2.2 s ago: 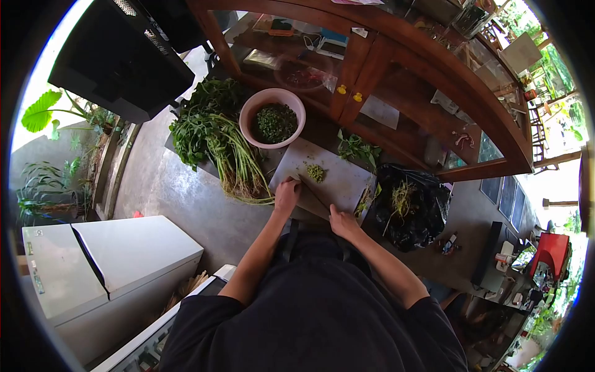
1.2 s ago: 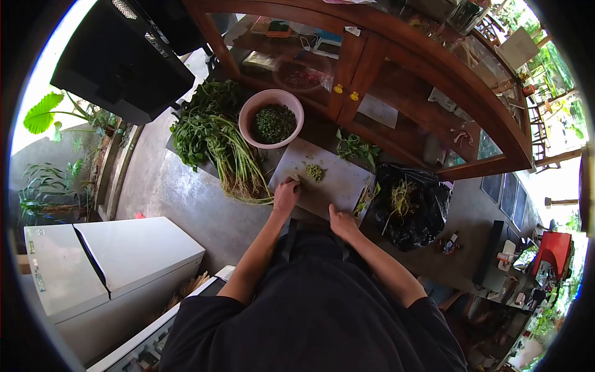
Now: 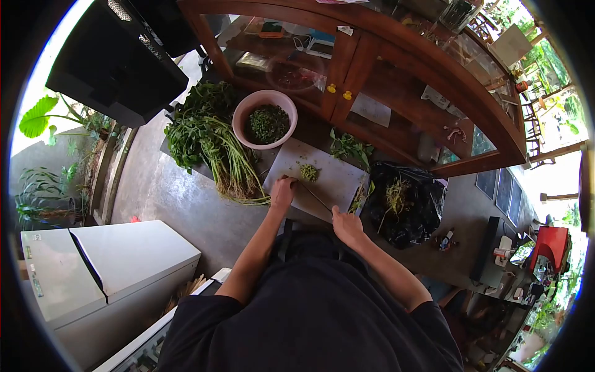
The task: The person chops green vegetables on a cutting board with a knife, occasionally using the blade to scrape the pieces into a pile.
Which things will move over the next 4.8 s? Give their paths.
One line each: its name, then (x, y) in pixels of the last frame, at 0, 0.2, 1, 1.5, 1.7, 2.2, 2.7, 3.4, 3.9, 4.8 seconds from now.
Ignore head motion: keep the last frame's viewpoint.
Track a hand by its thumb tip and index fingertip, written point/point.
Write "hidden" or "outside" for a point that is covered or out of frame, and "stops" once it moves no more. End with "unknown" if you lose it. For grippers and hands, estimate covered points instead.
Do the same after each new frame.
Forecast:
right hand: (334, 216)/(339, 210) (335, 216)/(336, 207) (329, 212)/(327, 199) (333, 213)/(336, 203) (332, 211)/(338, 205) (332, 214)/(337, 210) (331, 212)/(332, 205) (328, 213)/(327, 200) (338, 217)/(338, 206) (333, 216)/(339, 208)

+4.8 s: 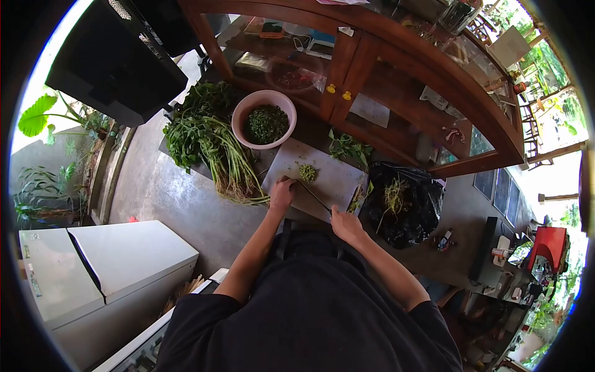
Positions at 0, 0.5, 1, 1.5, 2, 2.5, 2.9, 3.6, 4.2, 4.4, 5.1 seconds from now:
right hand: (332, 216)/(338, 208) (332, 213)/(334, 210) (329, 214)/(327, 200) (329, 214)/(328, 199) (335, 219)/(334, 207) (335, 214)/(337, 206) (332, 215)/(337, 206) (333, 215)/(334, 209) (336, 220)/(335, 209) (330, 216)/(330, 202) (325, 213)/(331, 201)

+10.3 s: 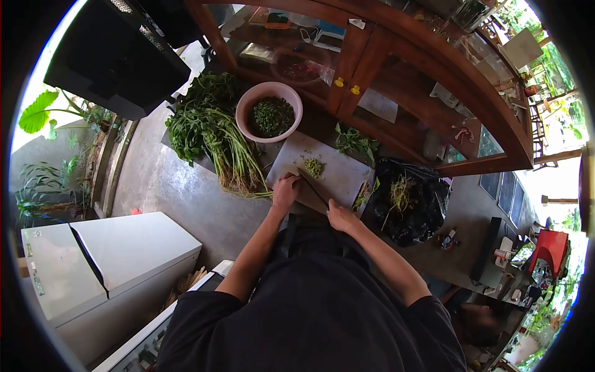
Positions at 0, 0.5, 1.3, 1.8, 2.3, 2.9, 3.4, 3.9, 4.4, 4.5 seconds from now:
kitchen knife: (314, 189) (317, 193) (324, 188) (322, 195) (313, 187) (316, 190) (322, 194) (329, 187) (320, 193) (320, 194)
right hand: (327, 209)/(332, 198) (335, 213)/(334, 201) (340, 211)/(342, 203) (339, 215)/(343, 209) (331, 208)/(331, 198) (334, 211)/(334, 198) (342, 213)/(340, 201) (341, 205)/(345, 197) (337, 214)/(341, 208) (337, 215)/(340, 209)

